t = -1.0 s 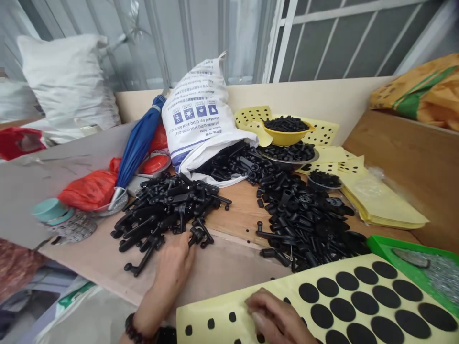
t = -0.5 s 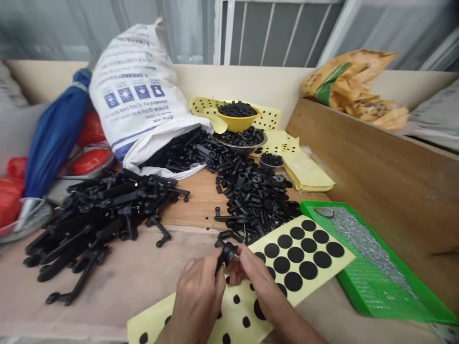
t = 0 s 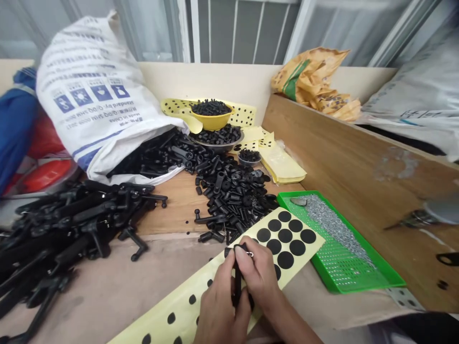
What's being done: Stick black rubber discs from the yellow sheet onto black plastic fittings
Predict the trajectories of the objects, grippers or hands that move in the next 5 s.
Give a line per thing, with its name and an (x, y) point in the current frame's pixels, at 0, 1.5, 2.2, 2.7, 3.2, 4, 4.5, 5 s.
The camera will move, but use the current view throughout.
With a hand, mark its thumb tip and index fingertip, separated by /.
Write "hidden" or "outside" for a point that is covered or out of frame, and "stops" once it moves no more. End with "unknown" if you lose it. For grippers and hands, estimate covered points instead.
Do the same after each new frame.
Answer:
black plastic crank fitting: (238, 272) (255, 274) (243, 284) (240, 283) (232, 283) stops
left hand: (235, 287)/(231, 253) (255, 309)/(251, 253) (244, 295)/(251, 261) (239, 292)/(232, 253) (218, 293)/(231, 276) (241, 298)/(239, 282) (241, 296)/(238, 280) (237, 304)/(248, 266)
right hand: (237, 246)/(243, 262) (261, 246)/(252, 258) (249, 257)/(253, 269) (243, 263)/(244, 266) (251, 263)/(243, 268) (260, 296)/(253, 305) (261, 300)/(254, 306) (262, 302)/(261, 313)

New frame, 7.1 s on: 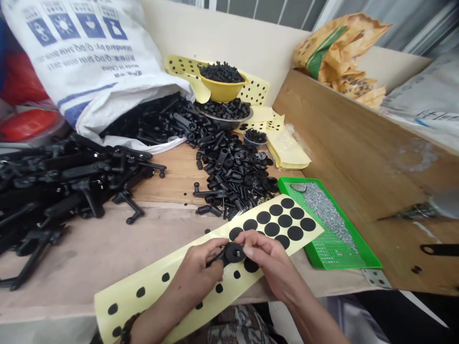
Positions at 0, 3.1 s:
left hand: (223, 264)/(235, 245) (173, 299)/(185, 272)

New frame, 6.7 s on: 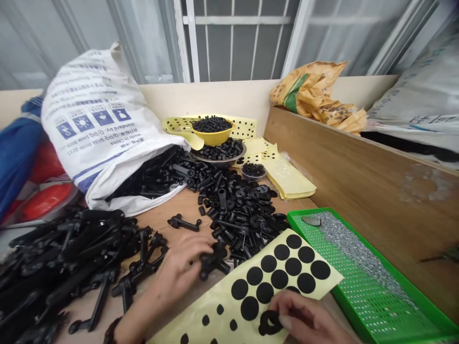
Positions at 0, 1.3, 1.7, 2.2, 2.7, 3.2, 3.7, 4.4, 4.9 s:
black plastic crank fitting: (213, 259) (235, 301) (236, 305) (235, 308) (235, 311) (238, 309) (233, 311) outside hidden
black rubber disc: (270, 323) (244, 301) (244, 304) (244, 307) (243, 306) (244, 307) (239, 308) hidden hidden
left hand: (199, 257)/(213, 257) (237, 316)/(244, 287) (232, 329)/(250, 291) (234, 327)/(248, 291) (237, 307)/(247, 292) (243, 302)/(245, 301) (240, 304)/(241, 299) outside outside
right hand: (276, 311)/(288, 326) (253, 297)/(261, 307) (253, 300)/(260, 310) (253, 303)/(259, 313) (251, 303)/(261, 315) (251, 305)/(258, 318) (254, 295)/(243, 300) outside (264, 308)/(257, 309)

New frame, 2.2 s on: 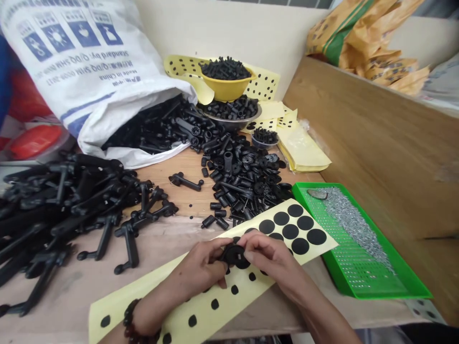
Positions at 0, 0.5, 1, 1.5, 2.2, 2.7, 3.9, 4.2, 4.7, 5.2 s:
black plastic crank fitting: (228, 255) (229, 258) (231, 256) (226, 257) (195, 302) hidden hidden hidden hidden hidden
black plastic crank fitting: (161, 211) (161, 211) (161, 211) (161, 211) (161, 211) (161, 211) (161, 211) (161, 211) (156, 195) (202, 229)
black rubber disc: (243, 261) (243, 261) (243, 261) (243, 261) (243, 261) (243, 261) (241, 266) (239, 270) (241, 278) (240, 251)
left hand: (225, 269)/(242, 244) (231, 255)/(241, 244) (237, 252)/(238, 251) (234, 253)/(234, 249) (202, 312)/(206, 281) (168, 333)/(187, 303) (228, 278)/(241, 262) (219, 283)/(234, 274) (157, 213)/(165, 210) (210, 235)/(212, 216)
right hand: (246, 253)/(251, 261) (245, 253)/(253, 262) (244, 255)/(249, 264) (250, 247)/(237, 250) (208, 294)/(193, 289) (254, 258)/(247, 258) (256, 263)/(254, 272) (252, 271)/(252, 282) (257, 275)/(255, 281) (252, 251)/(257, 258)

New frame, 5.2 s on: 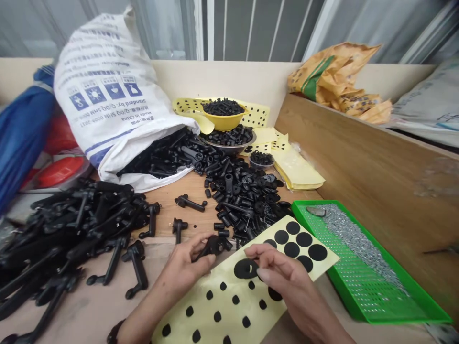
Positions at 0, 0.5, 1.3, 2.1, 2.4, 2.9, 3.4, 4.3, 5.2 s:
black plastic crank fitting: (209, 248) (229, 266) (227, 275) (228, 277) (227, 278) (226, 281) (226, 284) (224, 288) hidden
black rubber disc: (246, 269) (238, 266) (236, 275) (236, 277) (235, 278) (234, 281) (233, 283) (230, 284) hidden
left hand: (217, 254)/(218, 235) (229, 279)/(242, 253) (227, 289)/(244, 262) (230, 283)/(240, 265) (229, 288)/(241, 267) (226, 288)/(240, 269) (228, 281)/(241, 281) (230, 287)/(231, 279) unknown
right hand: (257, 269)/(263, 277) (248, 267)/(254, 275) (248, 277)/(253, 283) (247, 279)/(253, 285) (246, 279)/(252, 285) (245, 281)/(251, 286) (245, 282)/(253, 289) (238, 284)/(245, 290) (253, 288)/(245, 276)

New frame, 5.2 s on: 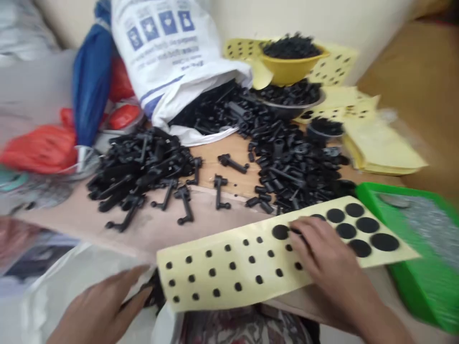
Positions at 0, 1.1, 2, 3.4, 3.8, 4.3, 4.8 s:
black plastic crank fitting: (219, 191) (219, 191) (219, 191) (265, 231) stops
right hand: (291, 241)/(282, 231) (291, 234)/(282, 231) (285, 242)/(283, 250) (297, 230)/(296, 241) (294, 230)/(292, 238) (291, 231)/(289, 237) (286, 232)/(288, 240)

